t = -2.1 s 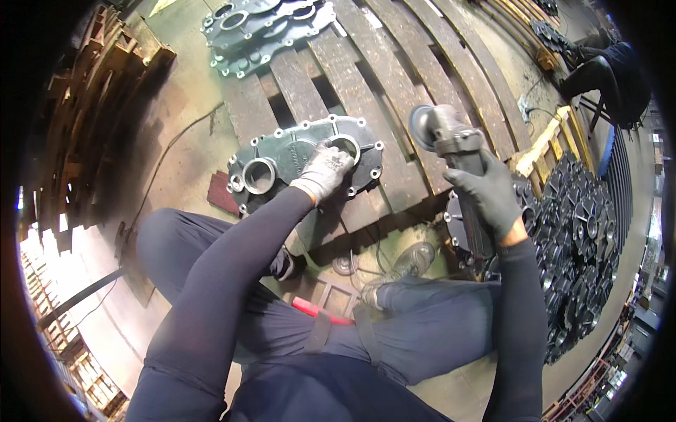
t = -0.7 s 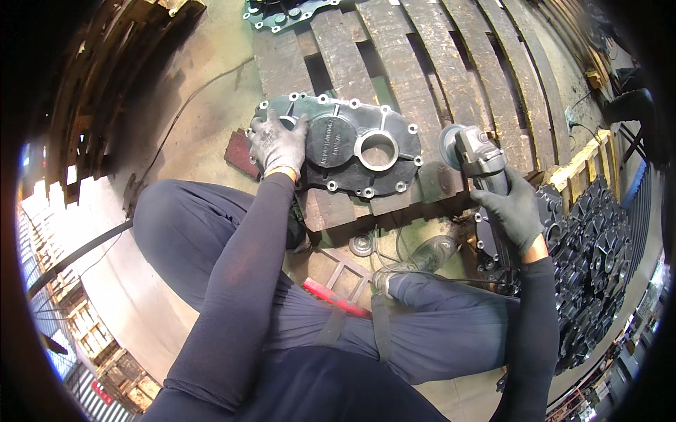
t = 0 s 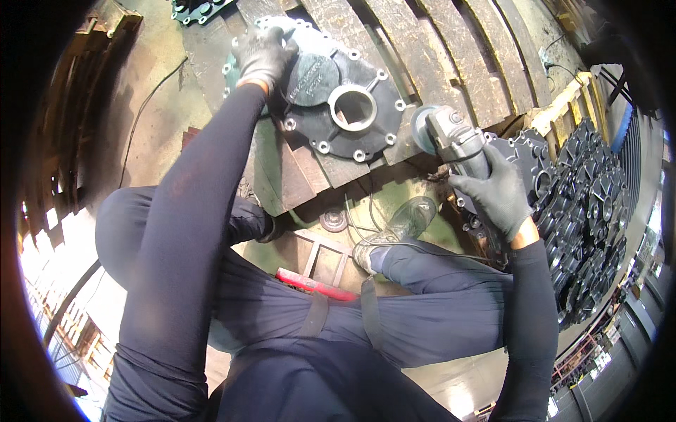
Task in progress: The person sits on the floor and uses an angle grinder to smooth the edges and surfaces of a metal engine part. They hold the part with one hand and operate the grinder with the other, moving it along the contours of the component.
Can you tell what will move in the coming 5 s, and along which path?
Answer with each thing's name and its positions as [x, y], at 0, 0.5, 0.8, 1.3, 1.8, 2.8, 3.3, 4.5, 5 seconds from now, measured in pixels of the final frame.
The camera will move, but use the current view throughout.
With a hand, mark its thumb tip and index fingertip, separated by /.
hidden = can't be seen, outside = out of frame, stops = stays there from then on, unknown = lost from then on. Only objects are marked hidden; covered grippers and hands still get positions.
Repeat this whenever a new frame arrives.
angle grinder: [471, 167] [446, 179] [444, 180] [438, 177] [439, 176] [461, 168] [456, 145] [464, 127] [451, 101]
right hand: [453, 180]/[468, 148] [430, 197]/[448, 164] [427, 196]/[445, 165] [424, 196]/[441, 163] [426, 193]/[444, 161] [447, 182]/[466, 153] [441, 161]/[459, 130] [448, 140]/[465, 114] [438, 117]/[452, 90]

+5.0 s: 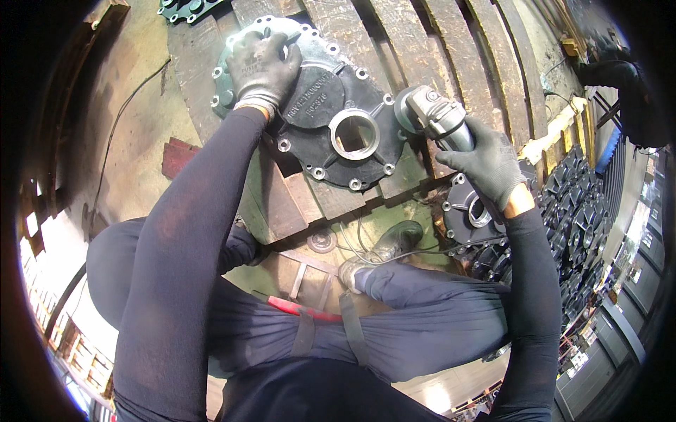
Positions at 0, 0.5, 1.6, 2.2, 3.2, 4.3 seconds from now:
angle grinder: [455, 138] [453, 139] [435, 236] [409, 232] [407, 231] [548, 282]
left hand: [293, 47]/[281, 40] [295, 47]/[285, 38] [294, 44]/[284, 37] [295, 44]/[286, 35] [298, 43]/[286, 35] [323, 76]/[318, 55]
right hand: [441, 155]/[457, 125] [434, 155]/[452, 126] [421, 253]/[438, 213] [397, 252]/[414, 210] [395, 248]/[409, 207] [584, 275]/[575, 242]

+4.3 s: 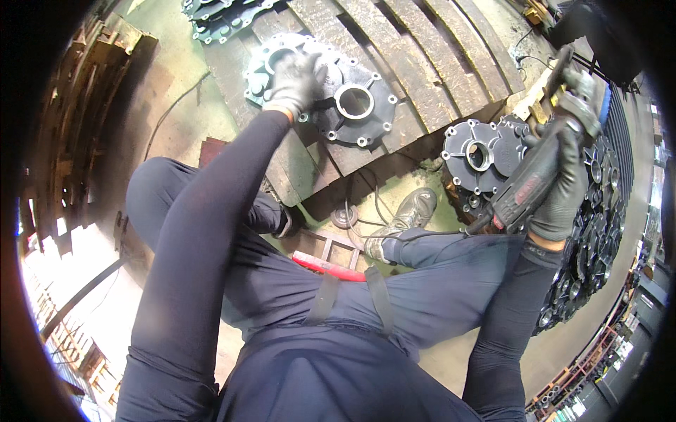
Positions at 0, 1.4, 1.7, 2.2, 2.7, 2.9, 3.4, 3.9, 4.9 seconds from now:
angle grinder: [542, 164] [534, 141] [531, 130] [512, 114] [494, 110] [491, 108] [483, 100] [462, 92] [457, 99]
left hand: [323, 69]/[317, 56] [345, 167]/[355, 145] [309, 139]/[299, 114] [314, 142]/[299, 115] [313, 147]/[305, 125] [313, 142]/[304, 115] [266, 97]/[248, 85] [276, 117]/[258, 94] [275, 60]/[260, 54]
right hand: [564, 132]/[550, 123] [577, 112]/[548, 97] [569, 98]/[541, 83] [548, 72]/[515, 69] [522, 63]/[493, 67] [519, 63]/[492, 65] [507, 59]/[482, 63] [480, 48]/[456, 57] [469, 61]/[453, 69]

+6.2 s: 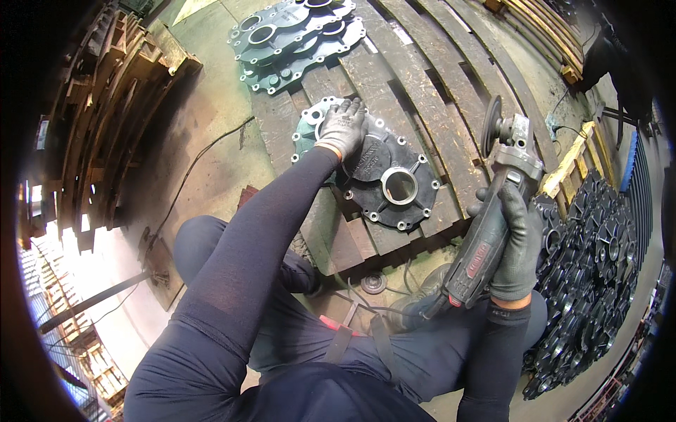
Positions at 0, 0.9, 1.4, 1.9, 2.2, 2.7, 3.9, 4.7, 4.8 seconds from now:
angle grinder: [492, 214] [492, 221] [453, 226] [444, 219] [459, 216] [470, 234] [452, 213] [468, 211] [465, 218]
gray metal engine cover: [365, 161] [363, 163] [357, 167] [367, 162] [370, 162] [361, 196] [360, 203] stops
left hand: [366, 122]/[361, 104] [351, 124]/[345, 112] [314, 72]/[304, 61] [330, 144]/[339, 111] [340, 147]/[359, 115] [332, 201]/[324, 167] [271, 184]/[257, 167] [264, 168]/[247, 151] [262, 167]/[244, 150]
right hand: [510, 187]/[497, 183] [504, 187]/[497, 182] [438, 217]/[447, 203] [426, 210]/[435, 198] [445, 203]/[452, 197] [458, 220]/[461, 211] [421, 214]/[442, 189] [441, 208]/[458, 192] [441, 213]/[455, 201]

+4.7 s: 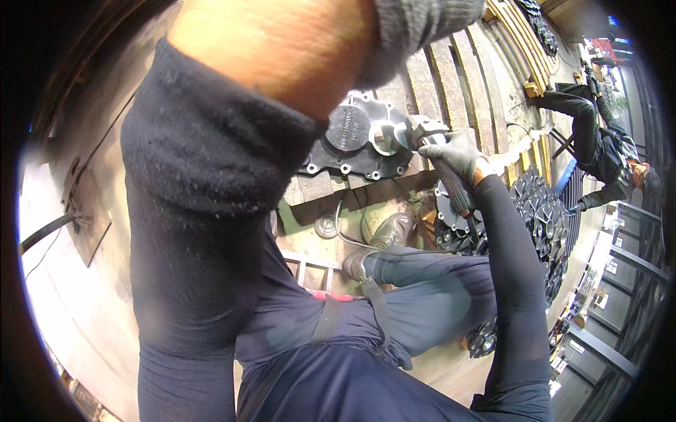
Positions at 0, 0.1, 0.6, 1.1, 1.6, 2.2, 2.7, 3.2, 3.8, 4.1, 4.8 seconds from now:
angle grinder: [440, 160] [437, 165] [422, 192] [414, 176] [404, 178] [422, 190] [447, 179] [454, 182] [406, 168] [349, 129] [363, 119]
left hand: [451, 12]/outside [449, 10]/outside [452, 9]/outside [451, 9]/outside [460, 21]/outside [500, 55]/[462, 21] [508, 62]/[470, 37] outside outside outside outside
right hand: [420, 151]/[430, 144] [420, 155]/[427, 151] [414, 175]/[411, 182] [400, 188]/[419, 170] [395, 194]/[414, 172] [418, 205]/[430, 175] [435, 190]/[451, 168] [443, 172]/[452, 167] [388, 170]/[400, 148] [333, 147]/[346, 117] [298, 117]/[313, 87]

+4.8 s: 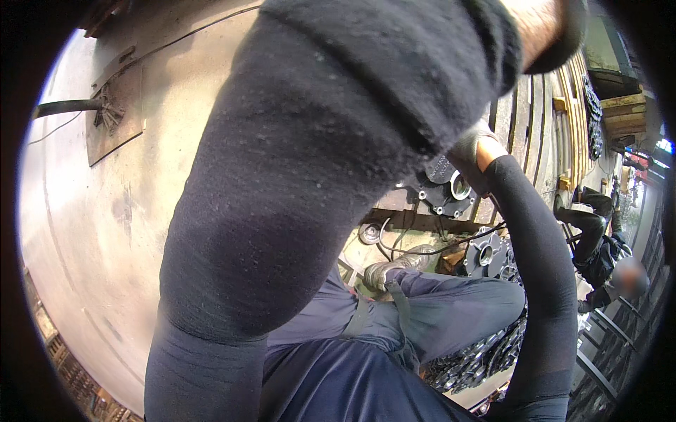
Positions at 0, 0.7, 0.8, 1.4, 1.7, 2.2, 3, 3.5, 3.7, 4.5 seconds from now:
angle grinder: [469, 169] [463, 158] [459, 153] [483, 182] [522, 221] [514, 243] [517, 271] [516, 265] [510, 263] [510, 269]
gray metal engine cover: [435, 179] [435, 179] [435, 179] [435, 179] [435, 179] [435, 179] [423, 156] [407, 155] [384, 163] [366, 158]
left hand: [561, 34]/[530, 15] [534, 19]/[504, 2] [532, 27]/[502, 9] [521, 55]/[483, 24] [508, 262]/[492, 217] [495, 292]/[474, 244] [452, 204]/[448, 189] [430, 193]/[433, 190] [399, 212]/[407, 206] [369, 112]/[361, 107]
right hand: [422, 139]/[437, 118] [434, 146]/[448, 129] [438, 152]/[449, 142] [493, 167]/[478, 163] [552, 216]/[527, 198] [540, 233]/[515, 220] [542, 267]/[530, 250] [543, 261]/[530, 246] [542, 257]/[526, 243] [533, 262]/[518, 249]

